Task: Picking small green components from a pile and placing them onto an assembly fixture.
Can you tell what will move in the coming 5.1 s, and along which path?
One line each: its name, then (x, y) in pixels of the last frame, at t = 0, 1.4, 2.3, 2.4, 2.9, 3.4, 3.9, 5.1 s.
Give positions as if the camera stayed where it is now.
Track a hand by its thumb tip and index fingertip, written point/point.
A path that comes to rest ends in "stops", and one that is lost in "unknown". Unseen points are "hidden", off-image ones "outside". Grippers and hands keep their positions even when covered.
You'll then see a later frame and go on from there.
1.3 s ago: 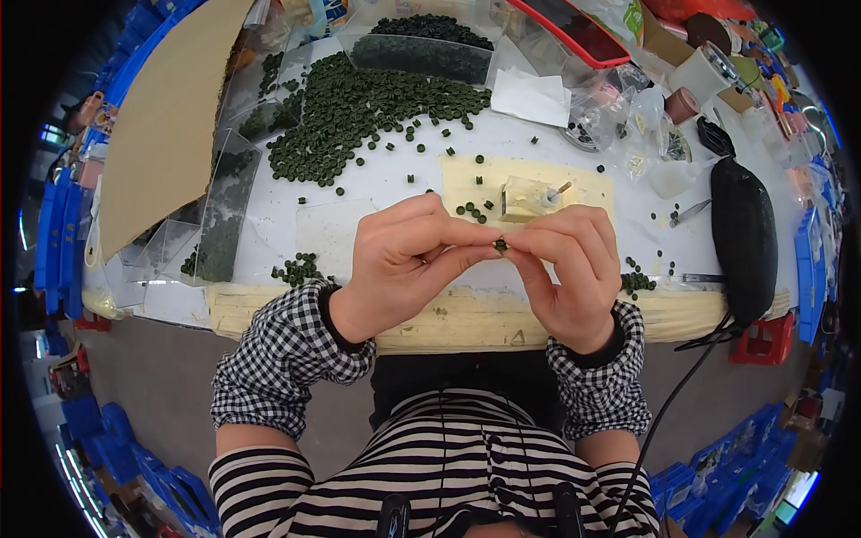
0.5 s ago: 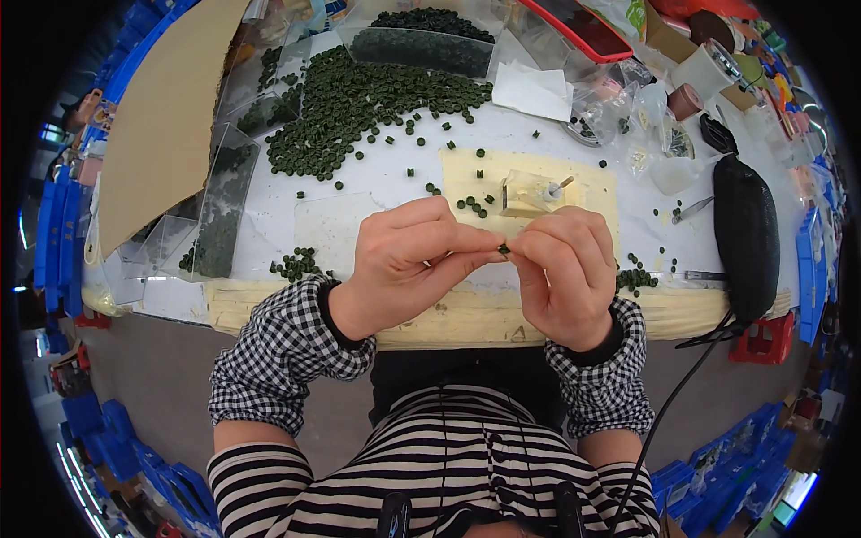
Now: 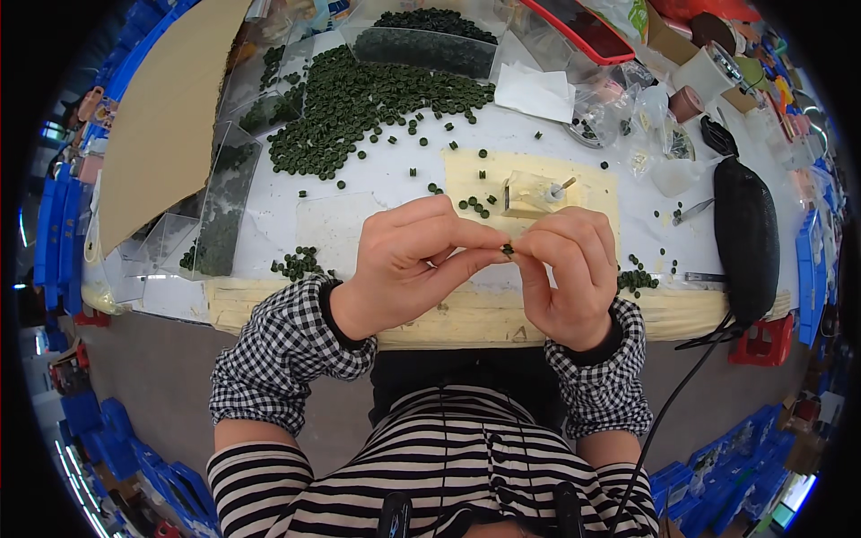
small green ring core: (507, 249) (493, 210) (481, 196) (481, 196) (488, 206) (506, 240) (508, 245) hidden
left hand: (488, 258)/(497, 238) (474, 208)/(499, 209) (465, 183)/(487, 200) (466, 184)/(486, 201) (474, 202)/(494, 209) (491, 257)/(494, 232) (494, 263)/(501, 231) (454, 179)/(455, 159)
right hand: (515, 245)/(524, 238) (526, 241)/(525, 221) (529, 239)/(527, 219) unknown

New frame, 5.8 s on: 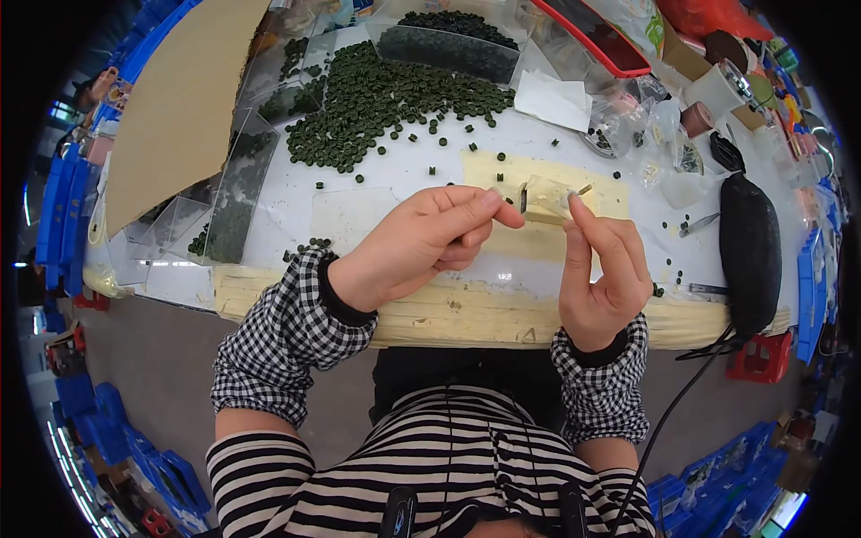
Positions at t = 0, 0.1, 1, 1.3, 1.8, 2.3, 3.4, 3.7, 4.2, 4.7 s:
small green ring core: hidden hidden hidden hidden (528, 233) (529, 240) (515, 221) stops
left hand: (488, 190)/(518, 219) (502, 203)/(531, 225) (508, 252)/(504, 244) (508, 249)/(506, 250) (509, 243)/(518, 228) (513, 253)/(525, 230) (504, 233)/(508, 216) (500, 222)/(508, 207) (499, 210)/(514, 210) (500, 211)/(514, 209)
right hand: (569, 226)/(575, 197) (570, 225)/(577, 197) (524, 258)/(524, 244) (524, 252)/(528, 242) (537, 236)/(546, 231) (536, 241)/(546, 239) (579, 196)/(586, 189) (578, 204)/(582, 189) (584, 199)/(590, 193) unknown

